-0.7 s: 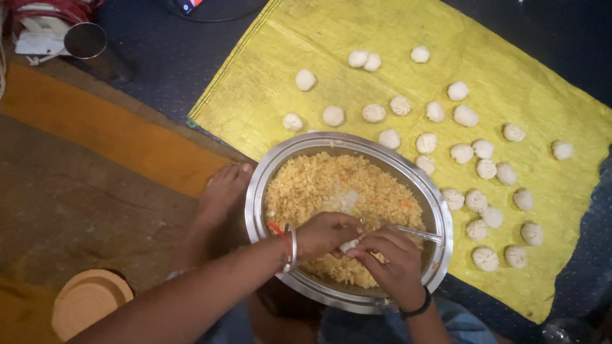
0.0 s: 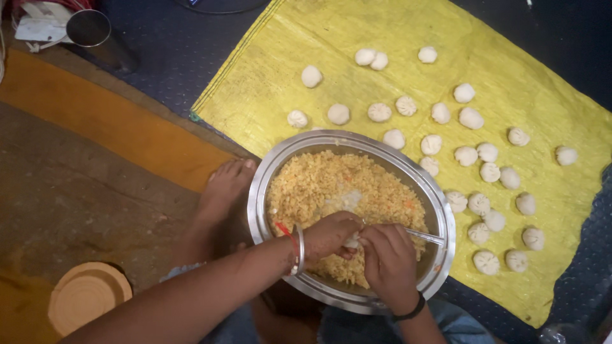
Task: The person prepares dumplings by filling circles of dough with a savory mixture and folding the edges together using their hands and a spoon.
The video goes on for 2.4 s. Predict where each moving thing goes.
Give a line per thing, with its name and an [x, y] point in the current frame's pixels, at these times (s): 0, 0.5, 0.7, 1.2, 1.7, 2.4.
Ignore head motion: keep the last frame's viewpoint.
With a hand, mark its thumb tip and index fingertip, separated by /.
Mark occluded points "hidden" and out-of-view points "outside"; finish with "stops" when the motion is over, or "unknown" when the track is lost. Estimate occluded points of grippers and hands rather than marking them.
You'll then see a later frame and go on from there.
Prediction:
white filled dough dumpling: [352, 243] [346, 246] [349, 243] [362, 228] [362, 244] hidden
left hand: [360, 221]/[365, 230] [361, 214]/[366, 238] [361, 205]/[369, 230] [366, 211]/[374, 210] [372, 227]/[387, 232] [361, 258]/[391, 222]
right hand: [364, 239]/[364, 234] [354, 252]/[355, 243] [362, 247]/[358, 240] [361, 242]/[364, 235] [367, 246]/[403, 200] [392, 222]/[373, 219]

